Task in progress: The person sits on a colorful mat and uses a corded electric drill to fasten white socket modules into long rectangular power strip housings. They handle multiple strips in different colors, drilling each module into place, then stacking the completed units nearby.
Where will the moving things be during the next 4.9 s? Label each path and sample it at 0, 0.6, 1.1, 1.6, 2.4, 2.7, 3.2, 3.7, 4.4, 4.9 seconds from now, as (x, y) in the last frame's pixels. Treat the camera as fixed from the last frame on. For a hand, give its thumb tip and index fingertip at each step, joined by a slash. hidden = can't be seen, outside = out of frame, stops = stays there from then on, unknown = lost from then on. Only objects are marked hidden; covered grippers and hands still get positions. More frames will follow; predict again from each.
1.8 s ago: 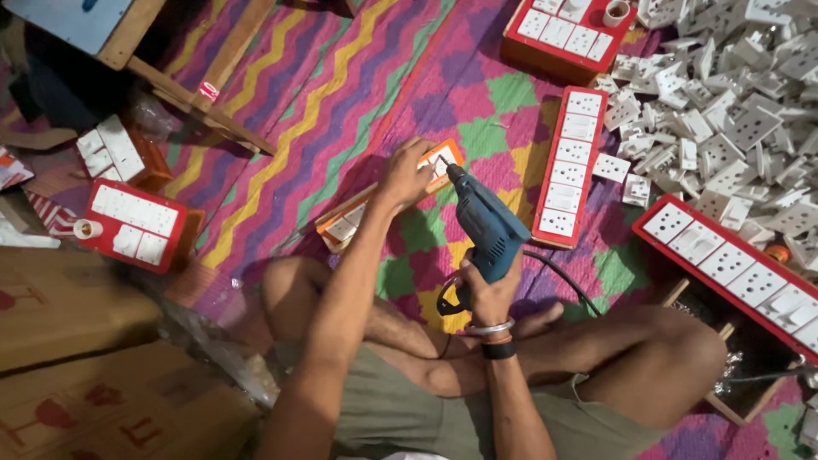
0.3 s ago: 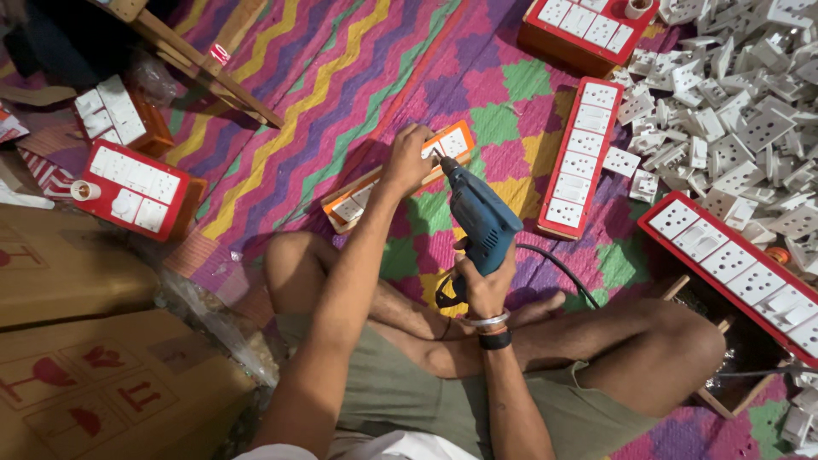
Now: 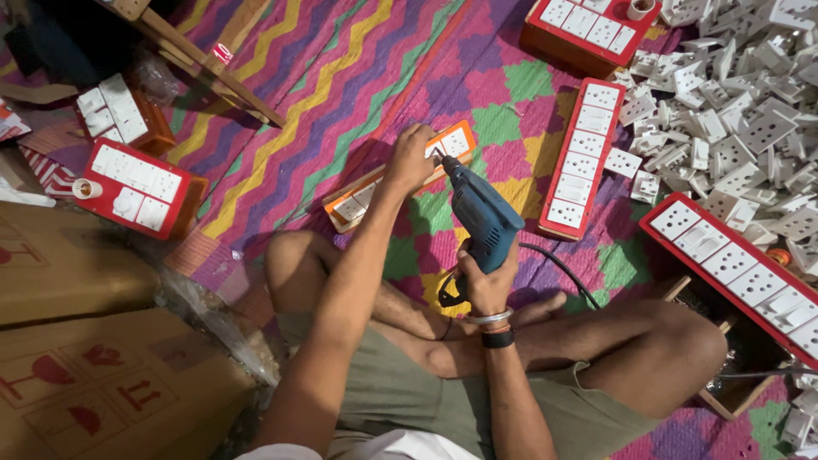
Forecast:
blue corded electric drill: (482, 217) (518, 215) (508, 213) (527, 240) (527, 240) (527, 240) (527, 240) (527, 240) (527, 240) (509, 237)
orange panel with white sockets: (400, 176) (397, 176) (457, 180) (507, 217) (520, 192) (520, 190) (520, 196) (519, 193) (405, 199) (392, 200)
left hand: (437, 156)/(433, 137) (438, 161)/(430, 141) (527, 282)/(531, 258) (611, 359)/(612, 333) (616, 312)/(619, 286) (611, 309)/(614, 282) (605, 306)/(610, 279) (592, 290)/(597, 263) (469, 180)/(467, 155) (425, 187)/(427, 164)
right hand: (461, 254)/(488, 228) (497, 242)/(509, 231) (494, 290)/(516, 273) outside outside outside outside outside outside (488, 269)/(514, 271)

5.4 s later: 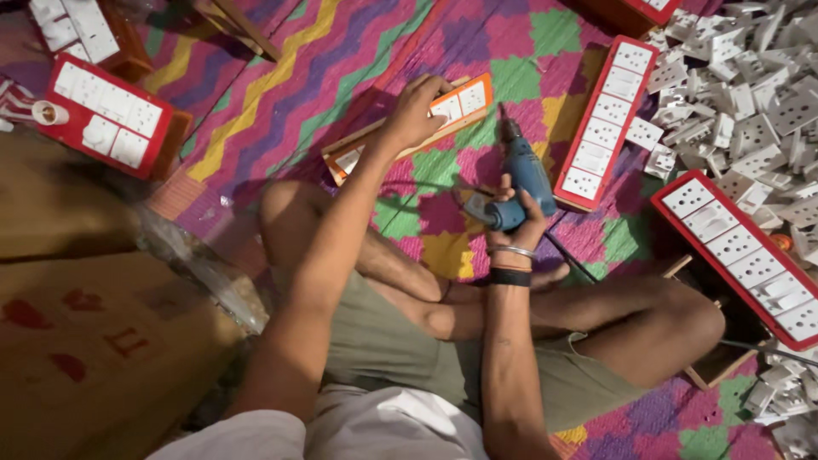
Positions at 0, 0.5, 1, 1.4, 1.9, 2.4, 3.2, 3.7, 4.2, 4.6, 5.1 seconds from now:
blue corded electric drill: (525, 176) (479, 178) (483, 178) (485, 179) (488, 178) (476, 174) (469, 181) (464, 182) (446, 186) stops
left hand: (444, 116)/(448, 92) (438, 110)/(439, 89) (436, 109)/(438, 91) (436, 110)/(437, 89) (436, 112)/(436, 92) (430, 114)/(436, 91) (424, 119)/(421, 99) (420, 120)/(422, 98) (399, 128)/(396, 110) stops
right hand: (522, 193)/(506, 177) (456, 225)/(485, 194) (459, 225)/(486, 194) (462, 224)/(487, 194) (466, 223)/(483, 193) (454, 223)/(482, 192) (452, 227)/(476, 190) (448, 226)/(471, 193) (436, 234)/(455, 193) stops

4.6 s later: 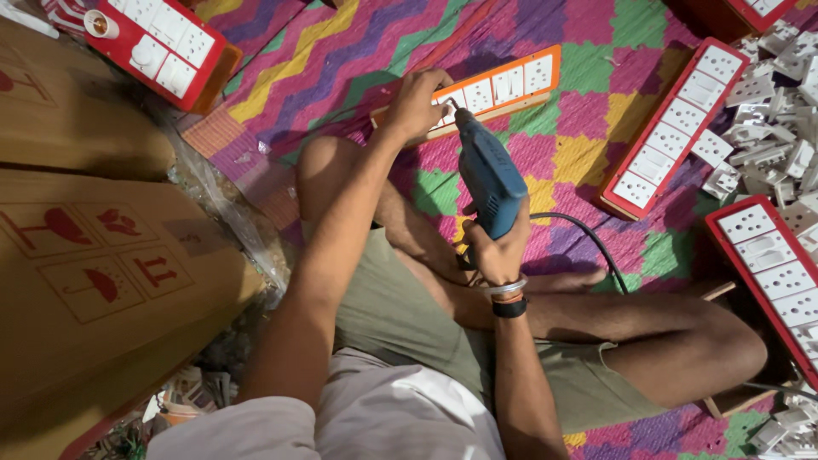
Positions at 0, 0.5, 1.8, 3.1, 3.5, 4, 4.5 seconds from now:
blue corded electric drill: (489, 174) (487, 174) (483, 176) (456, 180) (453, 180) (460, 185) (447, 184)
left hand: (449, 106)/(451, 87) (447, 106)/(449, 87) (434, 113)/(445, 82) (418, 115)/(416, 94) (419, 117)/(417, 96) (407, 122)/(418, 97) (409, 119)/(408, 99)
right hand: (468, 224)/(497, 187) (468, 224)/(496, 189) (466, 227)/(498, 179) (454, 238)/(482, 174) (450, 235)/(478, 174) (454, 234)/(483, 172) (446, 237)/(470, 174)

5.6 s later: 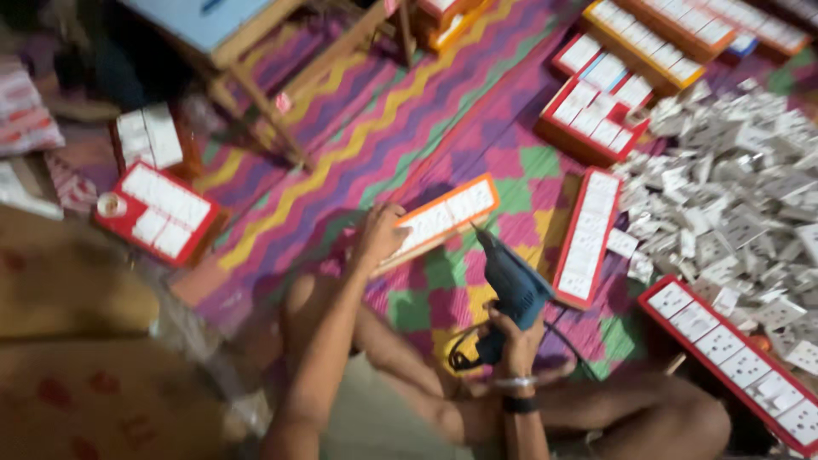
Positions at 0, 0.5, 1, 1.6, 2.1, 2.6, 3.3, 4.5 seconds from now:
blue corded electric drill: (514, 281) (530, 286) (521, 287) (517, 275) (505, 277) (503, 275) (504, 275) (494, 277)
orange panel with white sockets: (427, 222) (425, 211) (381, 211) (399, 223) (396, 232) stops
left hand: (409, 232)/(402, 216) (480, 188)/(484, 166) (330, 227)/(315, 198) (423, 215)/(413, 195) (440, 217)/(444, 199) (444, 218)/(446, 198) (443, 218)/(445, 197) (432, 222)/(435, 207)
right hand: (493, 316)/(509, 294) (512, 305)/(525, 293) (501, 303)/(511, 291) (495, 307)/(510, 288) (488, 306)/(497, 283) (486, 305)/(495, 285) (489, 304)/(497, 283) (478, 313)/(491, 287)

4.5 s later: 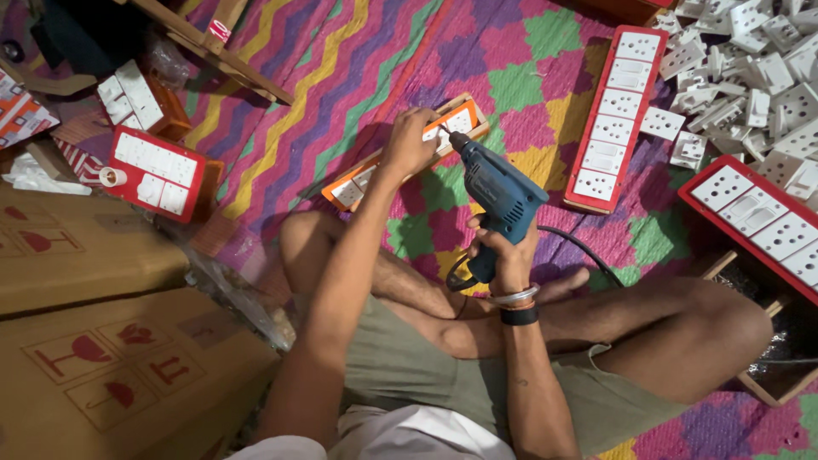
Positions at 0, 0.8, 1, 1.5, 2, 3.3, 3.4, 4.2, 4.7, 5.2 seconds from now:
blue corded electric drill: (500, 190) (498, 192) (498, 192) (497, 192) (490, 195) (483, 198) (480, 200) (475, 201) (460, 200) (462, 201)
orange panel with white sockets: (401, 155) (399, 154) (400, 154) (400, 155) (406, 152) (412, 148) (414, 149) (415, 151) (420, 141) (421, 142)
left hand: (437, 136)/(436, 118) (434, 139)/(434, 118) (433, 140)/(433, 118) (433, 140)/(433, 117) (433, 144)/(435, 118) (420, 149)/(425, 122) (419, 147)/(419, 133) (420, 154)/(421, 127) (410, 150)/(408, 133) (408, 152)/(406, 134)
right hand: (483, 234)/(499, 202) (484, 236)/(498, 204) (484, 236)/(495, 204) (479, 236)/(497, 207) (475, 236)/(494, 203) (470, 242)/(486, 209) (468, 243)/(484, 209) (465, 245)/(482, 209) (456, 249)/(469, 208) (457, 247)/(467, 205)

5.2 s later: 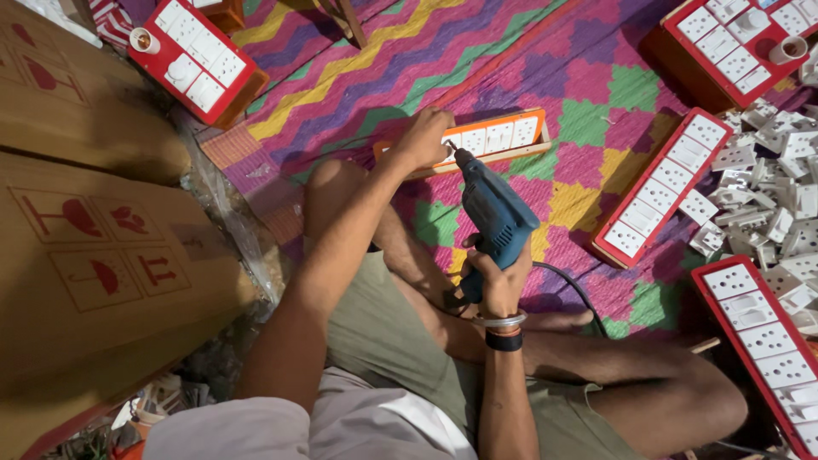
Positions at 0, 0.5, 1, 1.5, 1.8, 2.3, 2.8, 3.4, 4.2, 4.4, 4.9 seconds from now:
blue corded electric drill: (496, 212) (496, 211) (494, 211) (479, 210) (474, 208) (469, 215) (455, 215) (449, 217) (423, 218) (435, 213) (592, 234)
orange panel with white sockets: (460, 142) (459, 142) (462, 144) (456, 143) (455, 142) (455, 146) (450, 146) (453, 141) (455, 144) (448, 142) (474, 127)
left hand: (444, 145)/(450, 128) (447, 148)/(449, 133) (442, 144)/(456, 127) (422, 150)/(431, 134) (422, 149)/(431, 133) (411, 165)/(425, 138) (413, 162)/(414, 142) (400, 158)/(405, 131) (398, 159)/(401, 140) (401, 161)/(401, 145) (397, 133)/(400, 130)
right hand: (474, 253)/(497, 218) (475, 253)/(499, 220) (470, 249)/(496, 220) (460, 255)/(482, 221) (457, 254)/(480, 219) (453, 258)/(475, 227) (442, 260)/(462, 225) (438, 266)/(457, 230) (427, 268)/(447, 211) (432, 260)/(453, 212) (565, 254)/(578, 239)

